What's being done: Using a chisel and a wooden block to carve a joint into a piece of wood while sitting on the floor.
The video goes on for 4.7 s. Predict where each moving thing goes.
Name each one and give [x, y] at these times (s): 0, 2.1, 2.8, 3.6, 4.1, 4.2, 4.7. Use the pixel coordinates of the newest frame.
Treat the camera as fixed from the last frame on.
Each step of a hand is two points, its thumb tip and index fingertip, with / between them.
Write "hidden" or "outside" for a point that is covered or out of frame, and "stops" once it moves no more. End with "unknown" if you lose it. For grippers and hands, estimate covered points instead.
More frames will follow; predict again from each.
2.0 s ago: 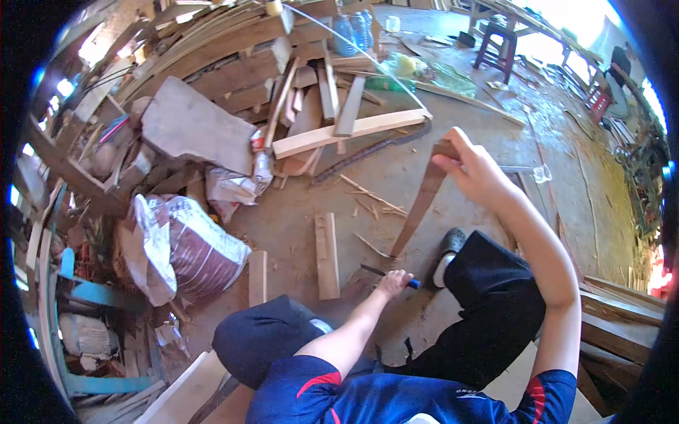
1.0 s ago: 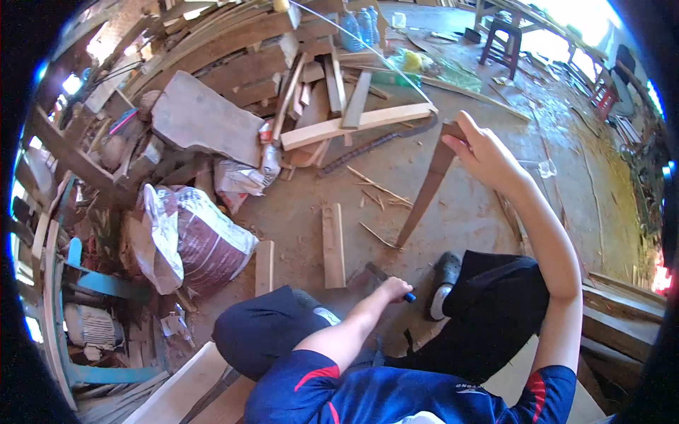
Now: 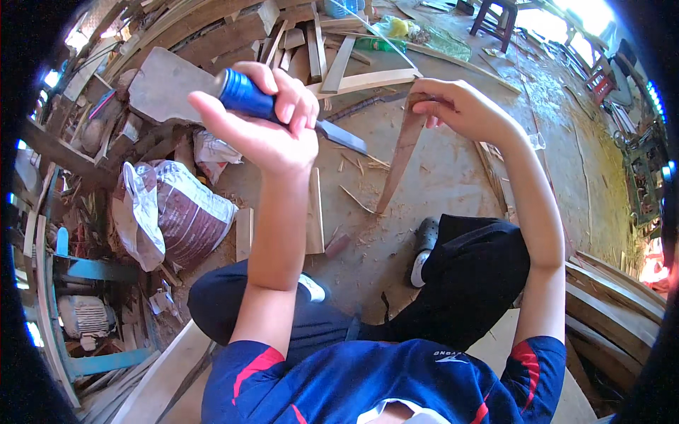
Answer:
blue-handled chisel: [286, 113] [309, 120] [336, 102] [360, 93] [380, 106] [362, 98] [383, 115]
long dark wooden plank: [402, 154] [387, 154] [400, 153] [413, 149] stops
left hand: [179, 108]/[267, 87] [236, 90]/[290, 83] [265, 66]/[332, 87] [293, 48]/[351, 72] [329, 47]/[376, 85] [299, 47]/[360, 80] [331, 64]/[375, 99]
right hand: [418, 107]/[412, 103] [399, 115]/[411, 108] [410, 121]/[414, 112] [423, 118]/[426, 108] [421, 123]/[424, 112] [423, 122]/[424, 113] [423, 128]/[424, 117]

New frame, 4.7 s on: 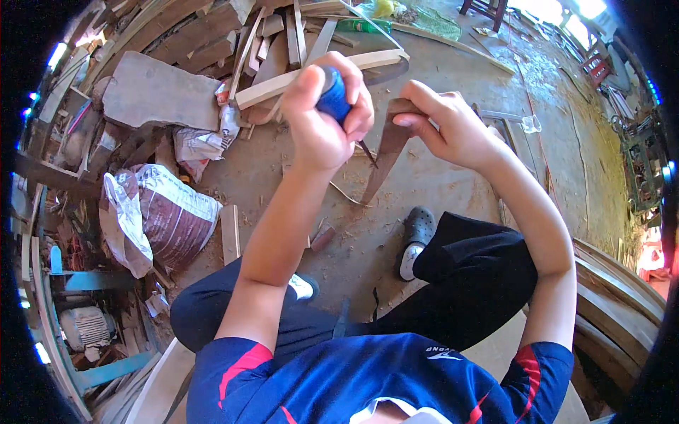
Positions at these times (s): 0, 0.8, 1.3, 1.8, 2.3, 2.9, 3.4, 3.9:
blue-handled chisel: [344, 113] [311, 120] [340, 119] [351, 129] [343, 126] [368, 130] [365, 117] [370, 107]
left hand: [273, 60]/[336, 94] [228, 80]/[314, 105] [284, 72]/[341, 103] [306, 80]/[357, 112] [296, 83]/[358, 115] [344, 81]/[361, 96] [345, 70]/[365, 93] [308, 150]/[296, 145]
right hand: [403, 120]/[405, 107] [399, 125]/[409, 108] [403, 126]/[407, 109] [400, 126]/[408, 107] [403, 126]/[410, 106] [395, 121]/[396, 97] [378, 133]/[371, 98] [364, 129]/[364, 98]

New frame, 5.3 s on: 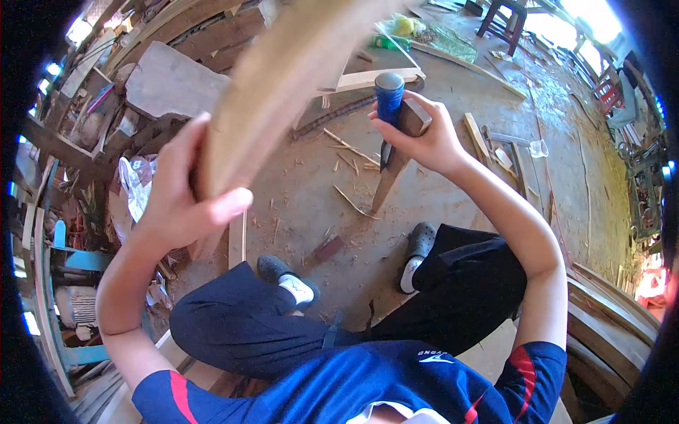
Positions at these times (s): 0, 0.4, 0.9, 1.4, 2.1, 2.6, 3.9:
blue-handled chisel: [388, 114] [388, 126] [386, 127] [388, 127] [398, 125] [389, 130] [399, 131]
light wooden block with round dents: [274, 90] [303, 99] [282, 108] [299, 124] [298, 119] [307, 129] [306, 185]
left hand: [247, 202]/[235, 139] [257, 206]/[239, 143] [268, 215]/[245, 143] [278, 234]/[257, 176] [267, 258]/[242, 200] [266, 265]/[238, 214] [304, 212]/[282, 198]
right hand: [382, 125]/[381, 109] [377, 134]/[380, 115] [376, 139]/[376, 121] [378, 144]/[380, 121] [386, 136]/[387, 122] [379, 140]/[383, 123] [394, 141]/[392, 102]

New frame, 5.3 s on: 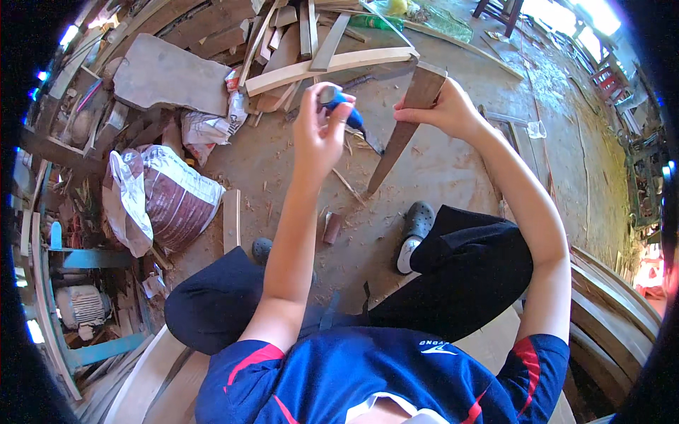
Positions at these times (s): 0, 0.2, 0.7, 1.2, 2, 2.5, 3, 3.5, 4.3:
blue-handled chisel: [350, 118] [349, 123] [371, 113] [380, 111] [406, 97] [388, 73] [384, 75] [371, 77] [372, 82]
long dark wooden plank: [403, 131] [406, 131] [400, 136] [397, 138] [411, 129] [400, 110] [392, 117] [383, 117] [381, 114]
light wooden block with round dents: hidden hidden [305, 187] [305, 187] [311, 195] [305, 179] [264, 27] [311, 99] [314, 113]
left hand: [351, 106]/[337, 90] [353, 116]/[338, 100] [384, 111]/[366, 97] [395, 117]/[375, 94] [319, 215]/[293, 206] [305, 198]/[284, 184] [272, 69]/[263, 51] [297, 132]/[278, 115] [302, 143]/[273, 123]
right hand: [400, 117]/[403, 106] [403, 117]/[405, 106] [396, 127]/[400, 112] [389, 131]/[385, 105] [395, 111]/[401, 97] [379, 81]/[393, 70] [371, 77]/[383, 71] [358, 84]/[368, 77] [357, 94]/[367, 86]

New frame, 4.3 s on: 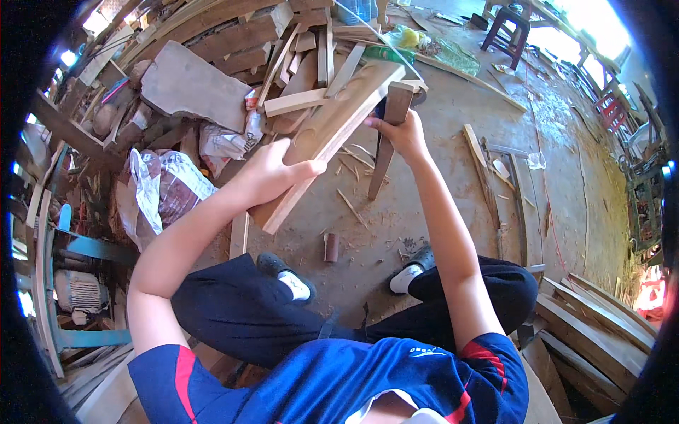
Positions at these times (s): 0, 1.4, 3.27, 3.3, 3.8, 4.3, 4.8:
blue-handled chisel: [380, 113] [378, 112] [376, 115] [376, 116] [378, 123] [386, 118] [376, 128]
light wooden block with round dents: [327, 138] [297, 121] [302, 127] [313, 143] [318, 144] [317, 217] [312, 222]
left hand: [315, 163]/[290, 143] [301, 152]/[286, 136] [303, 151]/[286, 139] [307, 161]/[286, 148] [311, 168]/[291, 160] [326, 234]/[309, 228] [319, 169]/[311, 160]
right hand: [365, 123]/[375, 116] [366, 120]/[370, 113] [366, 124]/[371, 117] [366, 126]/[371, 119] [365, 131]/[370, 123] [387, 115]/[383, 115] [392, 119]/[376, 124]

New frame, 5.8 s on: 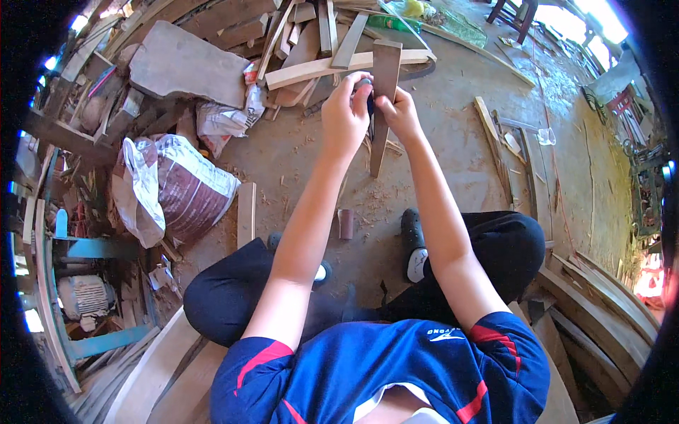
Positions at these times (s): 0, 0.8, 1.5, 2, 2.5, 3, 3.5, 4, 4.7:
blue-handled chisel: [368, 100] [393, 94] [386, 96] [390, 94] [379, 98] [381, 96] [372, 98] [377, 102] [381, 103]
long dark wooden plank: [382, 111] [403, 108] [400, 108] [403, 110] [395, 111] [394, 111] [389, 108] [393, 110] [395, 109]
light wooden block with round dents: hidden [328, 194] [337, 217] [351, 209] [359, 201] [335, 207] [352, 150] [371, 143] [373, 143]
left hand: [370, 86]/[367, 77] [333, 220]/[310, 209] [342, 231]/[342, 232] [344, 222]/[364, 215] [347, 202]/[372, 200] [327, 192]/[340, 211] [326, 185]/[352, 202] [302, 175]/[357, 194] [329, 160]/[367, 193]
right hand: [371, 97]/[369, 85] [382, 102]/[385, 90] [377, 102]/[379, 92] [381, 100]/[384, 97] [369, 104]/[374, 100] [369, 105]/[372, 98] [363, 109]/[365, 103] [365, 109]/[368, 104] [367, 111]/[370, 105]

